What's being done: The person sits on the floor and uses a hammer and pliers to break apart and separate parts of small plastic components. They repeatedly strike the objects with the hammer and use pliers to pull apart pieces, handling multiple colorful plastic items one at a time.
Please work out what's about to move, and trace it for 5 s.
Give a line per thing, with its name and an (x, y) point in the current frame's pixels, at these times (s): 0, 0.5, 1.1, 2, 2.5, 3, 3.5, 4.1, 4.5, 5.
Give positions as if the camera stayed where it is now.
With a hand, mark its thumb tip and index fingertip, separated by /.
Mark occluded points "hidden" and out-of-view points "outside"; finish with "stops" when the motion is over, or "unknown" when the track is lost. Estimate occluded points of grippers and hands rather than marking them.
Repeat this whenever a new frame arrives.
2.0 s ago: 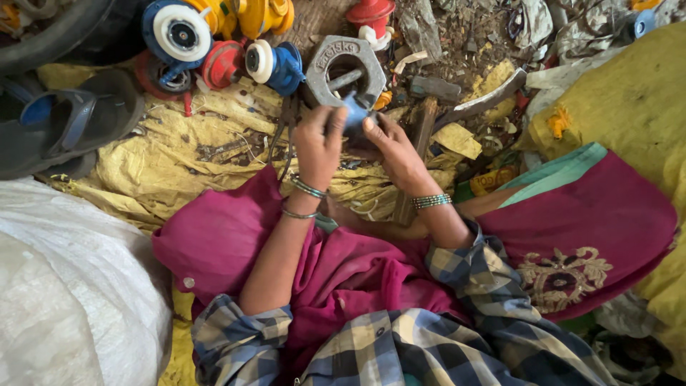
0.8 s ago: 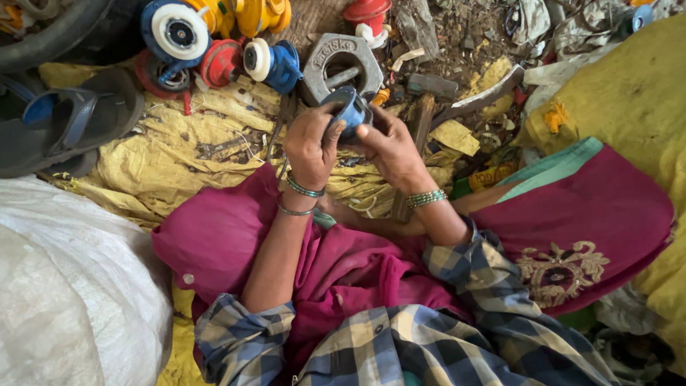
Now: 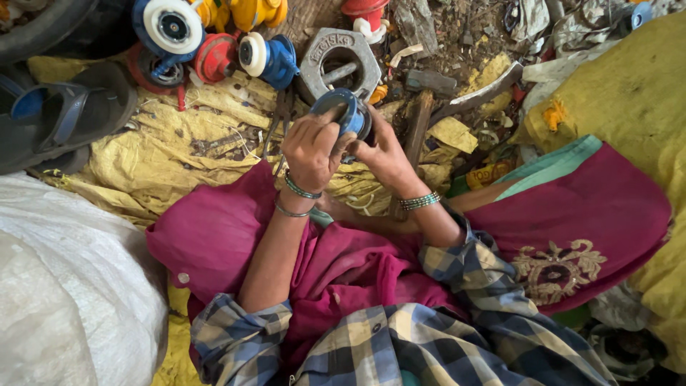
blue plastic gas regulator: (343, 116) (355, 107) (348, 101) (340, 115) (366, 90) (360, 79) (362, 67) (381, 64) (375, 73) (363, 77)
metal pliers: (278, 127) (278, 127) (278, 127) (278, 127) (278, 127) (274, 112) (316, 139) (359, 148) (358, 157) (355, 159)
left hand: (355, 131)/(339, 123) (349, 122)/(345, 101) (351, 110)/(342, 88) (346, 111)/(338, 101) (251, 109)/(243, 112) (265, 120)/(262, 122) (268, 145)/(279, 136) (317, 163)/(320, 146) (313, 177)/(315, 162) (314, 175)/(316, 162)
right hand: (348, 142)/(351, 102) (376, 103)/(356, 114) (378, 103)/(351, 113) (340, 138)/(347, 107) (376, 95)/(372, 90) (370, 84)/(356, 81) (379, 70)/(366, 71) (405, 56)/(391, 57) (396, 62)/(391, 60) (377, 78)/(387, 67)

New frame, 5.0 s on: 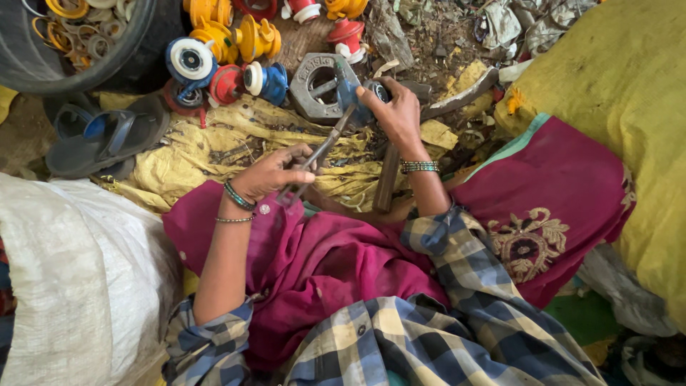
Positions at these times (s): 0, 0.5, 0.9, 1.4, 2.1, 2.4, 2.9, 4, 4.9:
blue plastic gas regulator: (354, 94) (348, 107) (316, 85) (332, 72) (339, 68) (332, 61) (336, 65) (339, 68) (341, 69)
metal pliers: (323, 148) (321, 145) (298, 122) (307, 82) hidden hidden hidden hidden (326, 108)
hammer with wooden handle: (389, 161) (389, 161) (389, 161) (389, 147) (382, 97) (362, 120) (588, 91) (378, 103) (543, 114)
left hand: (311, 178)/(314, 169) (316, 164)/(299, 171) (294, 137)/(281, 144) (297, 85)/(292, 84) (324, 87)/(319, 84) (326, 81)/(319, 83) (331, 92)/(328, 90) (328, 100)/(326, 103) (308, 120)/(308, 125)
right hand: (363, 93)/(377, 84) (359, 98)/(369, 88) (381, 94)/(392, 81) (389, 137)/(386, 145) (389, 136)/(406, 112) (375, 141)/(390, 128) (613, 56)/(632, 42) (415, 108)/(429, 113) (514, 136)/(525, 112)

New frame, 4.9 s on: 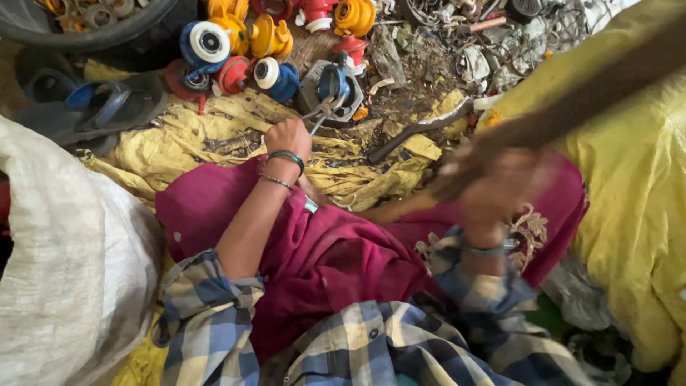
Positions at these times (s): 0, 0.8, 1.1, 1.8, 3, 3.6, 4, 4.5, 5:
blue plastic gas regulator: (333, 85) (336, 87) (337, 88) (336, 90) (337, 88) (319, 77) (320, 77) (372, 89) (389, 91)
metal pliers: (319, 116) (321, 120) (321, 125) (321, 117) (324, 123) (302, 121) (302, 104) (331, 117) (321, 116)
hammer with wooden handle: (573, 102) (454, 80) (623, 90) (596, 108) (429, 95) (417, 103) (377, 156) (369, 165) (369, 165)
left hand: (296, 127)/(295, 132) (298, 129)/(295, 131) (299, 137)/(296, 139) (298, 133)/(295, 135) (303, 137)/(300, 139) (297, 142)/(278, 126) (296, 132)/(288, 103) (322, 144)/(320, 120) (311, 139)/(309, 121)
right hand: (504, 145)/(512, 128) (445, 131)/(442, 135) (622, 108)/(615, 93) (558, 129)/(556, 115) (416, 127)/(416, 120) (414, 127)/(405, 126) (380, 146)/(372, 152) (388, 105)/(391, 88) (386, 107)/(402, 87)

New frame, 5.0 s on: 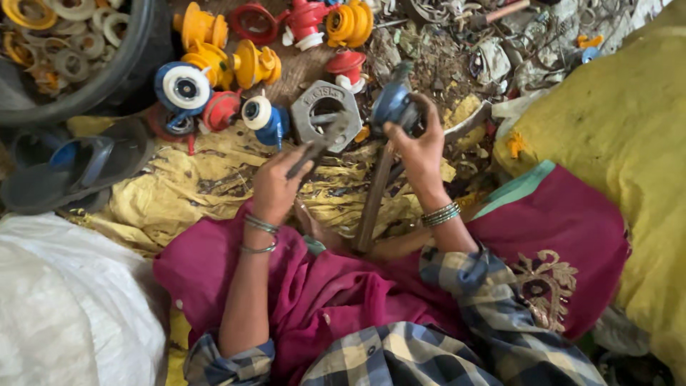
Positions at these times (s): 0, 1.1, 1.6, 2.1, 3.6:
blue plastic gas regulator: (394, 105) (364, 155) (368, 158) (348, 140) outside
metal pliers: (318, 147) (290, 187) (290, 187) (290, 187) hidden
left hand: (312, 164)/(309, 144) (382, 177)/(358, 120) (384, 166)/(355, 131) (361, 142)/(344, 117) (262, 88)/(275, 79)
right hand: (392, 124)/(409, 98) (384, 130)/(364, 139) (394, 145)/(385, 145) (365, 151)/(367, 129) (329, 17)/outside

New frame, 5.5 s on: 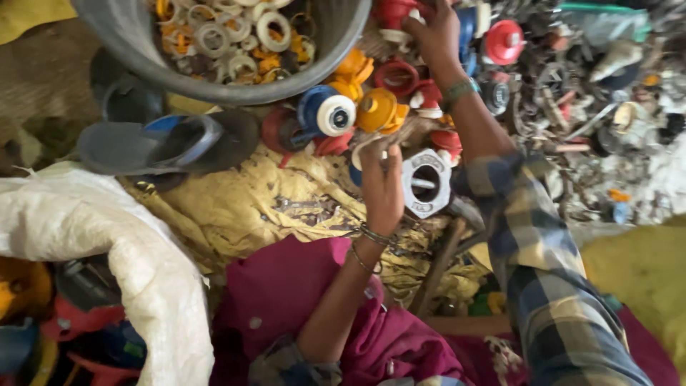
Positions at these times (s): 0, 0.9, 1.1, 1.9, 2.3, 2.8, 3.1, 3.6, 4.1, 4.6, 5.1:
hammer with wooden handle: (444, 255) (444, 255) (444, 255) (461, 261) (474, 256) (456, 251) (523, 255) (523, 258) (520, 265) (488, 253) (463, 248)
red plastic gas regulator with white cap: (398, 17) (388, 178) (390, 180) (380, 190) (384, 184) (393, 178) (390, 180) stops
left hand: (395, 150)/(389, 138) (390, 160)/(375, 160) (400, 175)/(373, 163) (392, 212)/(375, 198) (388, 202)/(371, 197) (401, 195)/(379, 187) (398, 199)/(379, 190) (397, 202)/(379, 194) (397, 205)/(380, 194) (399, 203)/(378, 193) (398, 205)/(374, 191)
right hand: (397, 1)/outside (452, 247)/(449, 238) (434, 261)/(432, 252) (439, 232)/(433, 232) (434, 256)/(445, 239) (424, 252)/(449, 229) (456, 254)/(488, 240) (466, 268)/(488, 254) (464, 267)/(493, 253) (443, 259)/(463, 242) (424, 253)/(453, 230)

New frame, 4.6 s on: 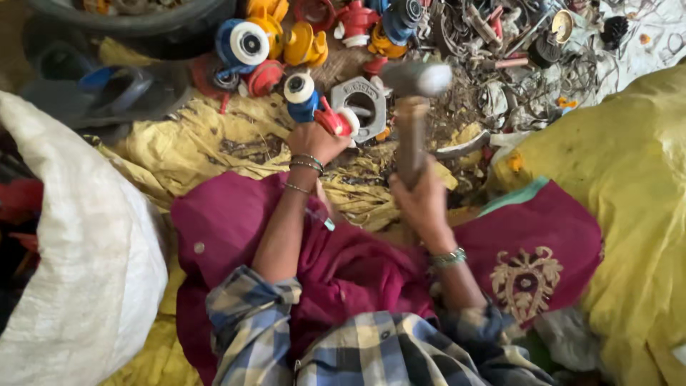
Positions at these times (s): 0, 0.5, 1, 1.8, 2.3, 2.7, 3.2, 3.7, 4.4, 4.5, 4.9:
hammer with wooden handle: (412, 145) (394, 150) (381, 160) (394, 153) (383, 163) (381, 160) (378, 159) (559, 136) (619, 159) (616, 166) (398, 150)
red plastic gas regulator with white cap: (337, 121) (337, 121) (337, 121) (335, 117) (342, 104) (343, 107) (340, 110) (343, 111) (355, 117) (354, 118) (348, 106)
left hand: (349, 137)/(330, 134) (348, 140)/(325, 132) (344, 134)/(327, 137) (351, 130)/(326, 123) (356, 118)/(328, 108) (349, 131)/(331, 99) (332, 106)/(319, 112) (336, 107)/(322, 114) (351, 118)/(335, 122) (353, 119)/(336, 124) (346, 118)/(330, 119)
right hand: (395, 179)/(412, 161) (379, 179)/(403, 153) (384, 178)/(405, 160) (383, 185)/(402, 167) (379, 194)/(391, 180) (376, 192)/(390, 178) (370, 192)/(384, 178) (473, 160)/(494, 153) (533, 165)/(544, 160) (541, 164)/(557, 156) (384, 184)/(398, 170)

